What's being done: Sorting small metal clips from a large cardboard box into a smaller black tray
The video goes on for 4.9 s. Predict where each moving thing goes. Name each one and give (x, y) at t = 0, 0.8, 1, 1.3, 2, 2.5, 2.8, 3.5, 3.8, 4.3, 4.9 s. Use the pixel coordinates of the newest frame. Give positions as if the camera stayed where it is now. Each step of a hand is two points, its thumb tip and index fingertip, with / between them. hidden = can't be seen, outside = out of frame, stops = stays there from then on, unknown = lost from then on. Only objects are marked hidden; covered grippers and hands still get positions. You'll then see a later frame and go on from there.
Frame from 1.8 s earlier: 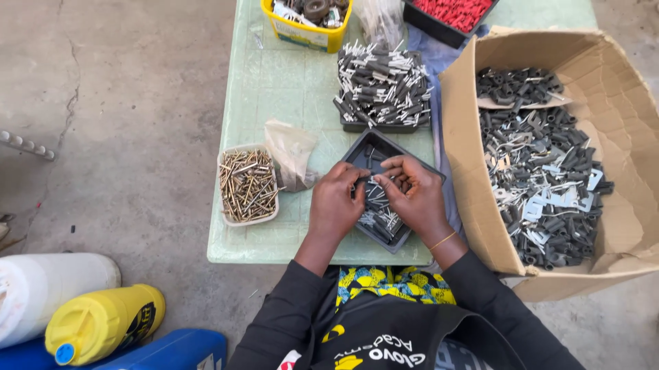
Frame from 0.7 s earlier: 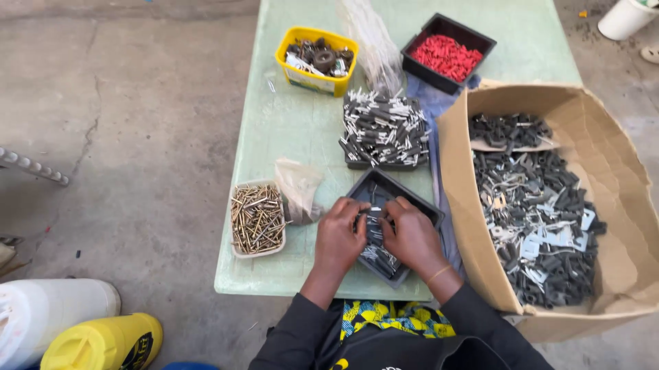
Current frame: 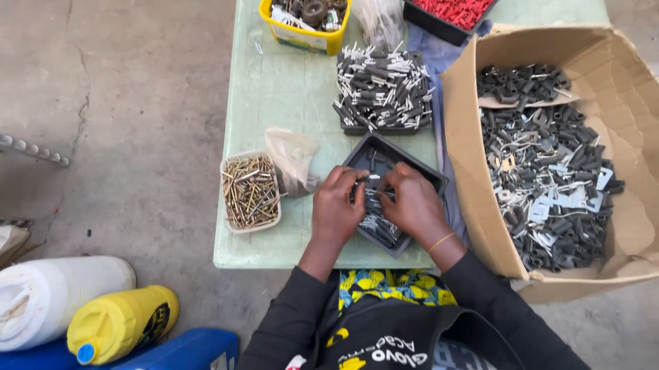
right hand: (381, 196)/(385, 191) (383, 182)/(383, 180) (380, 186)/(380, 175) (384, 180)/(379, 167) (383, 194)/(383, 187) (387, 179)/(388, 170) (386, 181)/(380, 170) (382, 170)/(386, 163) (386, 175)/(387, 168) (384, 174)/(385, 170) (383, 179)/(384, 176)

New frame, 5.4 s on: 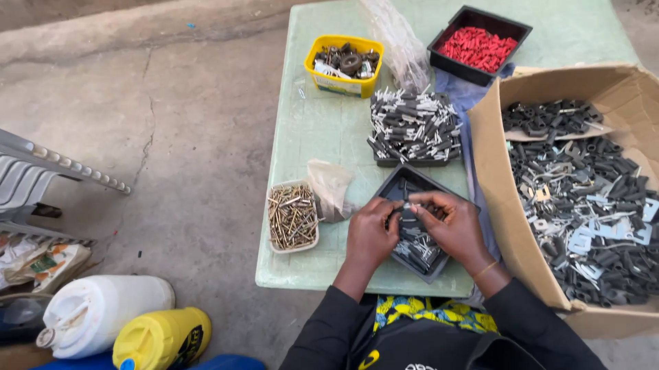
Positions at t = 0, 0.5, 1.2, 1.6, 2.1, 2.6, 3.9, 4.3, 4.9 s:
small black sleeve with metal pins: (402, 207) (399, 206) (399, 208) (400, 210) (400, 211) (434, 153) hidden hidden hidden
right hand: (413, 208)/(408, 196) (413, 205)/(414, 201) (415, 205)/(416, 209) (413, 205)/(419, 213) (416, 210)/(414, 210) (429, 158)/(430, 153) (410, 207)/(408, 198) (414, 208)/(413, 203) (468, 181)/(468, 197)

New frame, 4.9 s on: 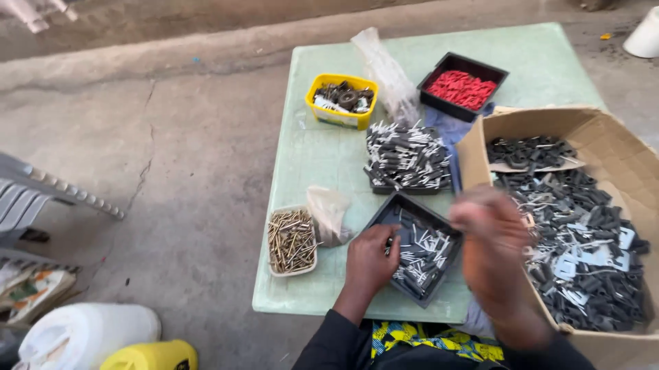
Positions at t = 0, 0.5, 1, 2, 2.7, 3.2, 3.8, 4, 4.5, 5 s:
left hand: (396, 239)/(400, 228) (386, 232)/(395, 222) (378, 225)/(388, 211) (380, 250)/(374, 240) (383, 253)/(385, 244) (391, 220)/(393, 217) (393, 227)/(394, 221) (394, 225)/(396, 219) (396, 228)/(397, 222) (400, 231)/(399, 221)
right hand: (459, 208)/(459, 223) (404, 207)/(404, 192) (406, 253)/(405, 243) (396, 239)/(397, 232) (396, 249)/(404, 247) (409, 225)/(406, 223) (409, 226)/(404, 223) (406, 232)/(401, 223) (411, 222)/(407, 218) (411, 222)/(407, 217)

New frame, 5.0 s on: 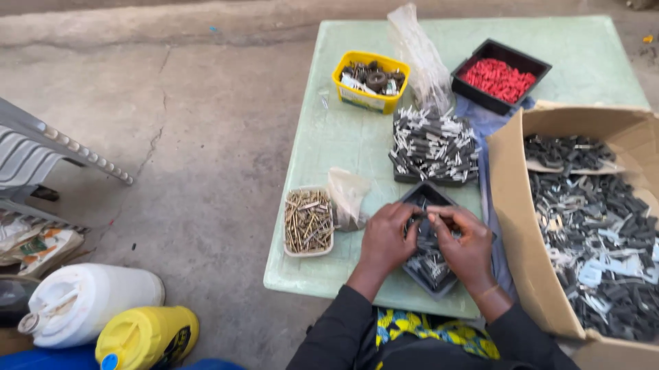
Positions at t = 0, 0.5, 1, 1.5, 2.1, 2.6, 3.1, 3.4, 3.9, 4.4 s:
small black sleeve with metal pins: (421, 214) (418, 211) (409, 202) (405, 206) (407, 209) (414, 208) (422, 213) (422, 213) (413, 206) (417, 204)
left hand: (419, 222)/(419, 212) (416, 213)/(418, 207) (408, 204)/(412, 195) (407, 209)/(410, 198) (408, 210)/(411, 201) (409, 212)/(413, 202) (413, 216)/(415, 208) (413, 215)/(418, 207) (409, 209)/(410, 200) (410, 208)/(413, 199)
right hand: (433, 214)/(430, 208) (429, 213)/(424, 205) (424, 223)/(418, 213) (407, 246)/(410, 239) (407, 245)/(413, 240) (440, 213)/(435, 206) (436, 210)/(438, 203) (430, 213)/(432, 210) (409, 240)/(416, 224) (439, 211)/(435, 208)

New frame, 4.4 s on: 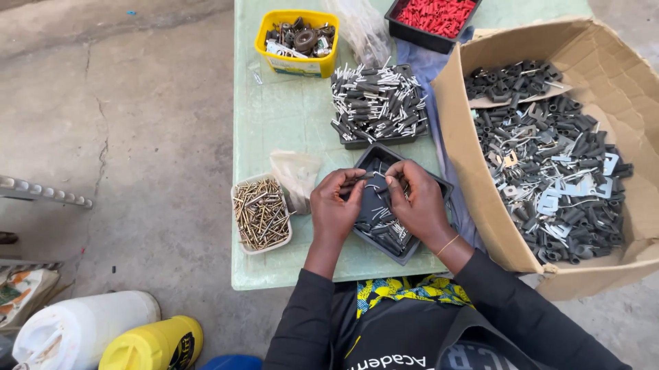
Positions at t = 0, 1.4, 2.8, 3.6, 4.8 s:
small black sleeve with metal pins: (368, 175) (362, 180) (378, 180) stops
left hand: (361, 180)/(362, 170) (361, 183)/(361, 174) (370, 183)/(375, 174) (372, 186)/(375, 175) (370, 184)/(372, 178)
right hand: (391, 176)/(386, 175) (380, 219)/(382, 215) (394, 175)/(396, 168) (392, 177)/(388, 167) (388, 182)/(389, 172)

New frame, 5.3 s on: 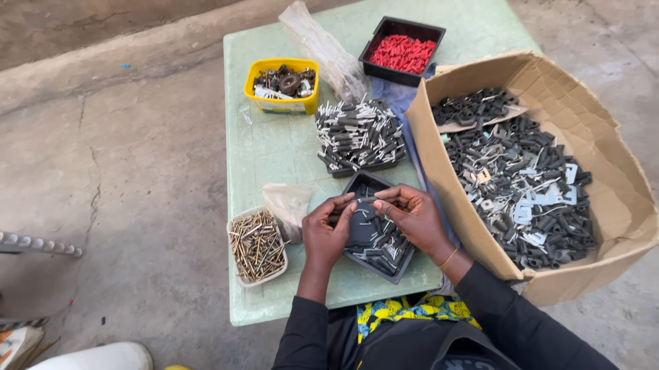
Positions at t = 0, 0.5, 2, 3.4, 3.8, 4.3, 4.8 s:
small black sleeve with metal pins: (366, 199) (392, 124) hidden hidden hidden hidden hidden
thin bent metal clip: hidden hidden hidden (527, 172) (513, 175) (577, 166) hidden
left hand: (352, 202)/(352, 192) (360, 206)/(360, 201) (424, 206)/(429, 193) (497, 174)/(503, 164) (507, 179)/(505, 176) (492, 187)/(496, 188) (493, 178)/(498, 169)
right hand: (374, 203)/(376, 193) (387, 124)/(392, 115) (559, 194)/(532, 184) (525, 182)/(523, 173) (515, 179)/(517, 169) (584, 148)/(578, 147) (525, 174)/(532, 156)

